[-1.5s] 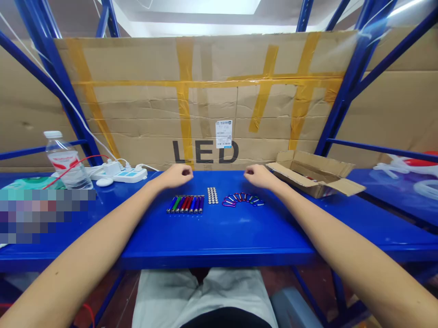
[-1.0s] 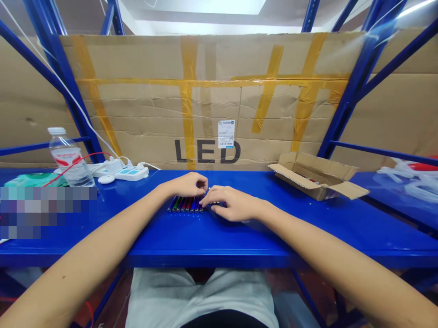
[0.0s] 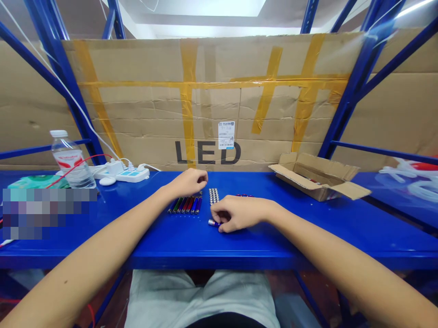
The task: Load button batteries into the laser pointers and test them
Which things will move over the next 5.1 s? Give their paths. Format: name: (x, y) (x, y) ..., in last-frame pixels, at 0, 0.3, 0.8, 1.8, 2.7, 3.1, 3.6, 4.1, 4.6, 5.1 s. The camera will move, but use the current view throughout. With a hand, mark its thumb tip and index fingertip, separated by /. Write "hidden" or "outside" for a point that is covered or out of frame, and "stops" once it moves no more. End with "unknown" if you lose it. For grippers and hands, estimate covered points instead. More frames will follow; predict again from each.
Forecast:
blue-purple laser pointer: (216, 223) (227, 216) (233, 188) (230, 190) (229, 189) (227, 191) (227, 191) (227, 187) (226, 184) (230, 180)
silver button battery: hidden hidden hidden hidden (192, 189) (190, 188) (190, 188) (204, 172) (222, 180) hidden
left hand: (204, 183)/(206, 185) (211, 194)/(214, 196) (203, 189)/(217, 190) (189, 186)/(199, 188) (189, 190)/(188, 189) (189, 192)/(185, 192) (191, 190)/(186, 191) (205, 173)/(204, 176) (220, 181)/(224, 181) (214, 177)/(219, 176)
right hand: (225, 231)/(222, 225) (237, 222)/(226, 218) (238, 193)/(232, 192) (236, 195)/(229, 194) (233, 194)/(226, 192) (232, 195)/(225, 194) (231, 196)/(224, 194) (231, 191)/(224, 189) (228, 188)/(224, 186) (231, 184)/(226, 182)

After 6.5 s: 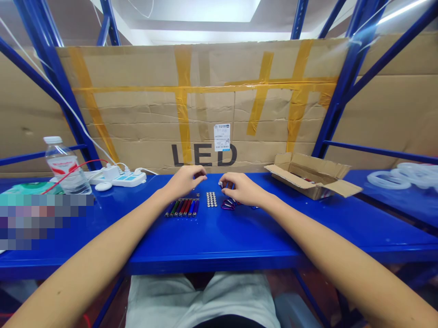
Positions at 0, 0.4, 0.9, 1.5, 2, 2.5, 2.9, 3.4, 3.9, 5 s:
small silver end cap: (198, 195) (198, 195) (198, 195) (198, 195) (198, 195) (198, 195) (198, 195) (198, 195) (196, 194) (217, 181)
silver button battery: (205, 177) (219, 184) hidden hidden hidden hidden hidden hidden hidden hidden
silver button battery: hidden hidden hidden (190, 190) (190, 191) (217, 180) (220, 185) hidden hidden hidden
left hand: (205, 178)/(206, 179) (218, 188)/(223, 188) (193, 187)/(197, 184) (187, 191)/(189, 192) (185, 194)/(187, 194) (216, 183)/(219, 183) (216, 188)/(223, 188) (199, 185)/(201, 187) (192, 195)/(194, 197) (217, 183)/(218, 183)

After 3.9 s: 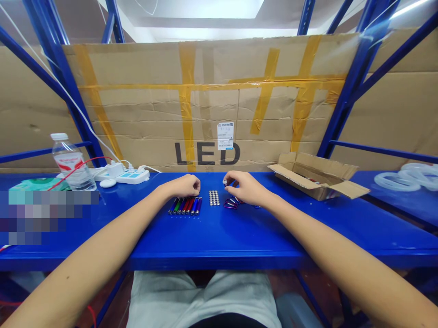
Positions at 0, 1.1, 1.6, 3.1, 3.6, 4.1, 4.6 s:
small silver end cap: (199, 192) (220, 179) (220, 179) (220, 180) (221, 181) (221, 181) hidden
left hand: (195, 193)/(197, 195) (220, 181)/(221, 182) (220, 182)/(220, 182) (219, 183)/(220, 183) stops

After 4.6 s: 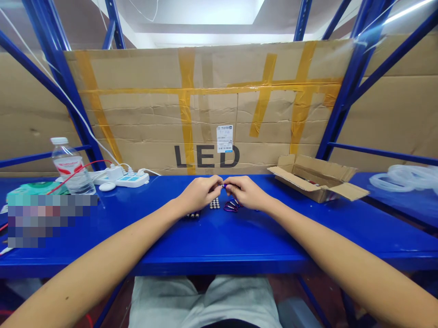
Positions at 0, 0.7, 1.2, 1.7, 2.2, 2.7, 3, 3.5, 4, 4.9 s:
blue-purple laser pointer: (226, 186) (226, 187) (228, 186) (227, 186) (227, 190) (225, 188) (224, 184) (225, 185) (222, 186) (202, 164)
left hand: (221, 188)/(222, 188) (220, 188)/(221, 188) (220, 187)/(221, 188) (221, 187)/(222, 190) (224, 191)/(225, 192) (221, 189)/(223, 189) (220, 188)/(224, 181) (225, 195)/(225, 176) (224, 199)/(225, 174) (209, 166)/(205, 162)
right hand: (227, 186)/(224, 192) (225, 189)/(224, 190) (226, 190)/(226, 187) (225, 190)/(225, 189) (226, 193)/(232, 193) (224, 190)/(227, 192) (225, 185)/(225, 188) (221, 182)/(222, 182) (221, 180)/(222, 180) (232, 216)/(231, 217)

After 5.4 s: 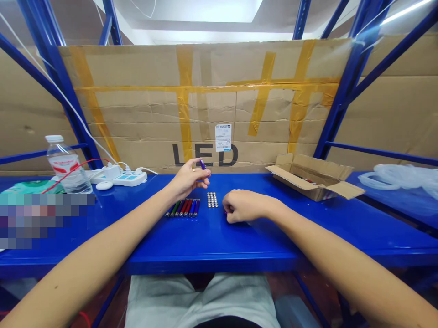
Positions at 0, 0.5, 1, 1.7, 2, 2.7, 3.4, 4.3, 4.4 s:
blue-purple laser pointer: (203, 167) (201, 168) (207, 167) (211, 174) (211, 177) (214, 177) (218, 181) (213, 177) (212, 176)
purple carabiner clip: (227, 210) (226, 179) (224, 177) (223, 180) (223, 182) (225, 180) stops
left hand: (211, 172)/(205, 158) (205, 172)/(205, 161) (210, 165)/(210, 169) (222, 179)/(218, 182) (221, 181)/(218, 184) (221, 176)/(220, 175) (220, 183)/(224, 180) (217, 180)/(215, 176) (217, 179)/(214, 176)
right hand: (231, 218)/(232, 216) (227, 183)/(223, 179) (224, 181)/(220, 179) (224, 178)/(225, 180) (223, 178)/(228, 180) (228, 180)/(232, 183) (226, 182)/(227, 186) (228, 177)/(230, 179) (228, 177)/(230, 179)

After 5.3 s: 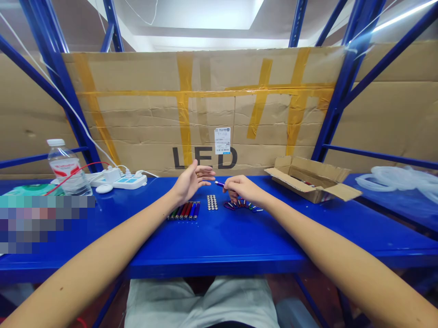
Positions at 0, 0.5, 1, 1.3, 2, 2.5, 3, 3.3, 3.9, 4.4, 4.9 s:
blue-purple laser pointer: (221, 184) (224, 183) (225, 182) (225, 182) (225, 182) (225, 182) (225, 183) (225, 183) (227, 180) (233, 176) (233, 176)
right hand: (226, 187)/(226, 192) (228, 185)/(227, 191) (229, 183)/(229, 191) (228, 183)/(229, 191) (228, 184)/(231, 191) (229, 185)/(229, 192) (229, 185)/(229, 192) (228, 185)/(229, 192) (229, 181)/(234, 188) (232, 177)/(236, 185) (232, 178)/(237, 185)

